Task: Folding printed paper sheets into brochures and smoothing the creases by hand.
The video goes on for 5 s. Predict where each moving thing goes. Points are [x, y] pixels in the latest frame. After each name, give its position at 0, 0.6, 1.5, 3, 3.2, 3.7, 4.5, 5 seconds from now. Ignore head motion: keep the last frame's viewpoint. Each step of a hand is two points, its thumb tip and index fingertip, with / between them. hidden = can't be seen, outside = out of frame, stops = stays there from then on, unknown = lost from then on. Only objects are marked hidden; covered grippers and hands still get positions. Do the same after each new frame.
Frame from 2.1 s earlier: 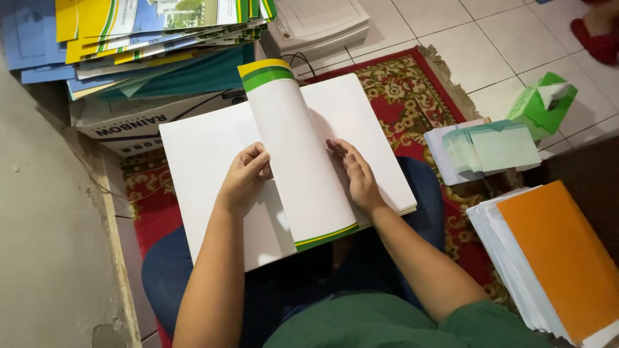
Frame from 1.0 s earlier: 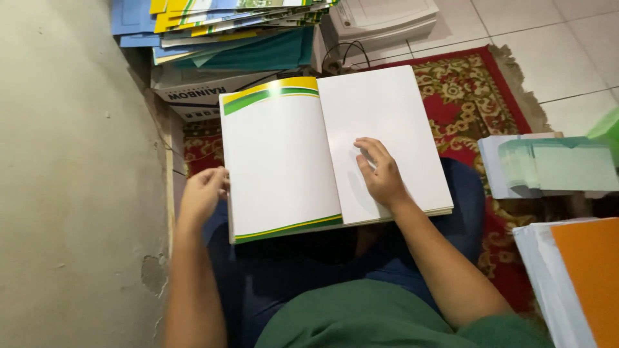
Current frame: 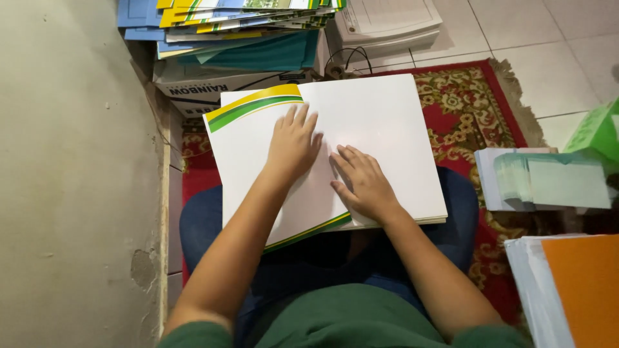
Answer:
left hand: [320, 137]/[316, 115] [309, 124]/[304, 103] [299, 113]/[301, 100] [293, 117]/[285, 96] [294, 117]/[291, 98] [301, 108]/[293, 87] [300, 122]/[290, 98] [291, 116]/[283, 97]
right hand: [332, 183]/[332, 154] [328, 185]/[320, 158] [294, 139]/[293, 108] [296, 156]/[303, 124] [302, 172]/[309, 139] [304, 173]/[311, 142] [319, 197]/[324, 163] [291, 120]/[291, 96]

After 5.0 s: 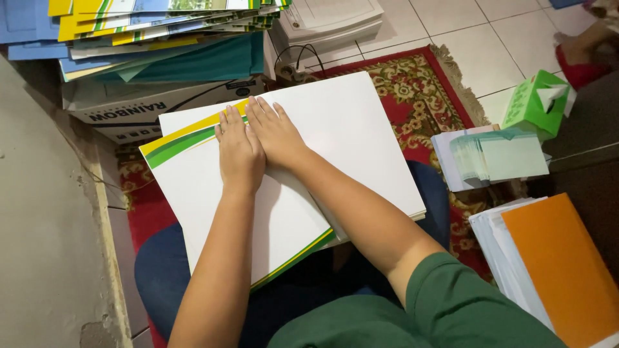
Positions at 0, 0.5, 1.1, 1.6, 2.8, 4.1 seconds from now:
left hand: [249, 130]/[236, 110] [252, 129]/[238, 109] [252, 126]/[239, 108] [253, 126]/[240, 108] [261, 125]/[253, 103] [255, 112]/[247, 104]
right hand: [249, 134]/[245, 107] [282, 191]/[279, 159] [258, 148]/[252, 118] [255, 135]/[246, 106] [286, 200]/[283, 166] [279, 196]/[280, 163]

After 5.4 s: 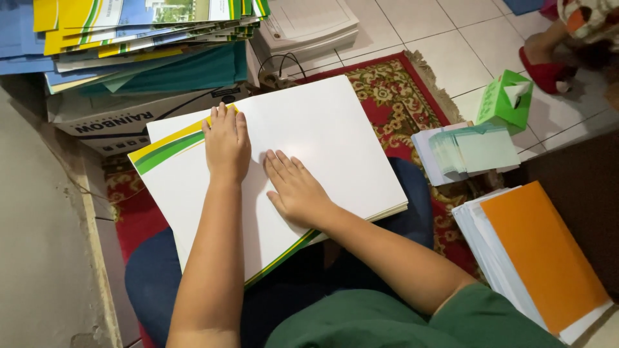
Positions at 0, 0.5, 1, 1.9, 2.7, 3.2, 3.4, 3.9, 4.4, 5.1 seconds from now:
left hand: [243, 115]/[234, 109] [236, 114]/[232, 106] [250, 120]/[243, 112] [249, 117]/[232, 98] [256, 131]/[242, 111] [260, 143]/[243, 122] [253, 141]/[236, 118] [247, 135]/[232, 116] stops
right hand: [269, 192]/[267, 163] [237, 138]/[233, 113] [265, 174]/[259, 145] [278, 186]/[273, 156] [278, 186]/[271, 157] [275, 185]/[269, 156] [272, 181]/[264, 152] [241, 136]/[230, 110] [270, 183]/[261, 154] [239, 134]/[227, 108]

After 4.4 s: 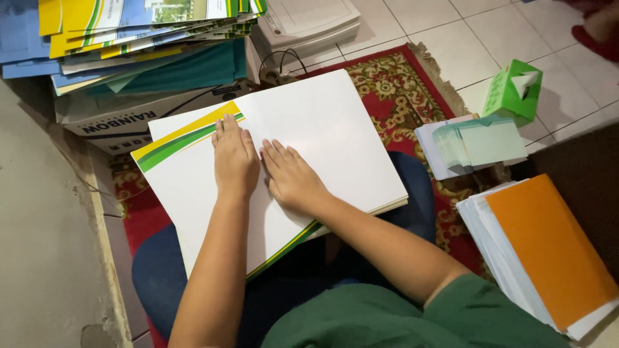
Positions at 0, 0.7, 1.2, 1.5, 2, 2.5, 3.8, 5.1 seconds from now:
left hand: [246, 133]/[231, 116] [245, 132]/[232, 117] [256, 138]/[241, 120] [261, 129]/[246, 108] [258, 131]/[242, 111] [245, 129]/[226, 109] [250, 110]/[229, 93] [275, 151]/[259, 130]
right hand: [272, 179]/[262, 151] [242, 132]/[230, 107] [270, 165]/[257, 137] [287, 204]/[281, 172] [281, 194]/[275, 164] [275, 177]/[263, 147] [285, 194]/[281, 163] [293, 187]/[283, 161]

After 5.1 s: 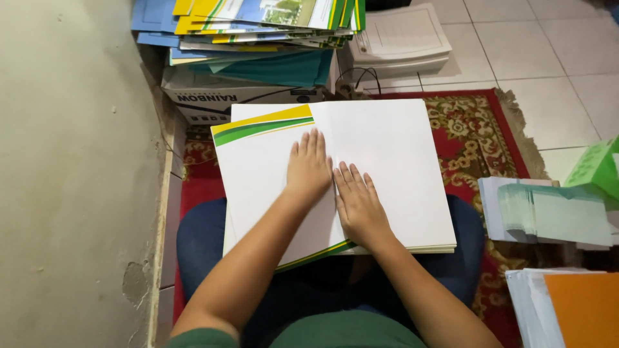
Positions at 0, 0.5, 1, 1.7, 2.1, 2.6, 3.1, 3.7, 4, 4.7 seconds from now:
white brochure sheet with green and yellow trim: [280, 189] [278, 181] [269, 194] [257, 197] [288, 189] [310, 199] [275, 52] [263, 16] stops
white brochure sheet with green and yellow trim: [339, 169] [339, 169] [339, 169] [339, 169] [339, 169] [339, 169] [339, 169] [339, 169] [339, 169] [337, 182]
left hand: [330, 158]/[320, 135] [333, 132]/[324, 111] [309, 196]/[316, 168] [317, 236]/[328, 210] [288, 211]/[316, 226] [311, 217]/[336, 239] [297, 214]/[317, 234] [312, 225]/[318, 235] [328, 218]/[324, 218] [337, 213]/[333, 186]
right hand: [338, 198]/[335, 170] [348, 196]/[336, 172] [336, 196]/[342, 183] [359, 187]/[346, 181] [369, 230]/[379, 204] [370, 222]/[362, 223] [340, 109]/[345, 103] [355, 171]/[351, 165] [432, 206]/[445, 191] [449, 199]/[455, 185]

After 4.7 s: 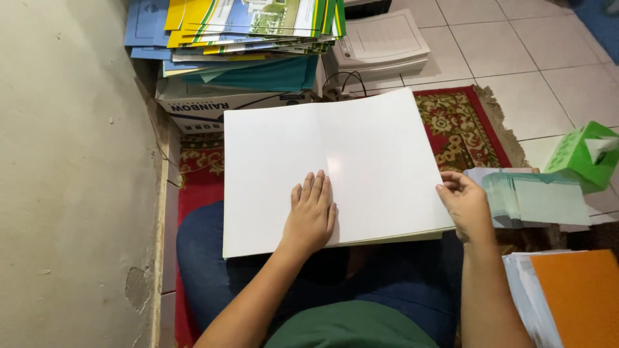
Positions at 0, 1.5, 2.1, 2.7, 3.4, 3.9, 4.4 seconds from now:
white brochure sheet with green and yellow trim: [331, 172] [324, 170] [283, 177] stops
left hand: [333, 205]/[328, 181] [329, 204]/[327, 182] [268, 173]/[257, 155] [321, 156]/[321, 136] [328, 150]/[315, 133] [322, 142]/[308, 128] [326, 147]/[311, 130]
right hand: [437, 187]/[442, 173] [381, 200]/[367, 187] [326, 219]/[333, 187] [319, 201]/[325, 168] [321, 195]/[327, 167] [315, 133]/[319, 108] [324, 175]/[325, 148]

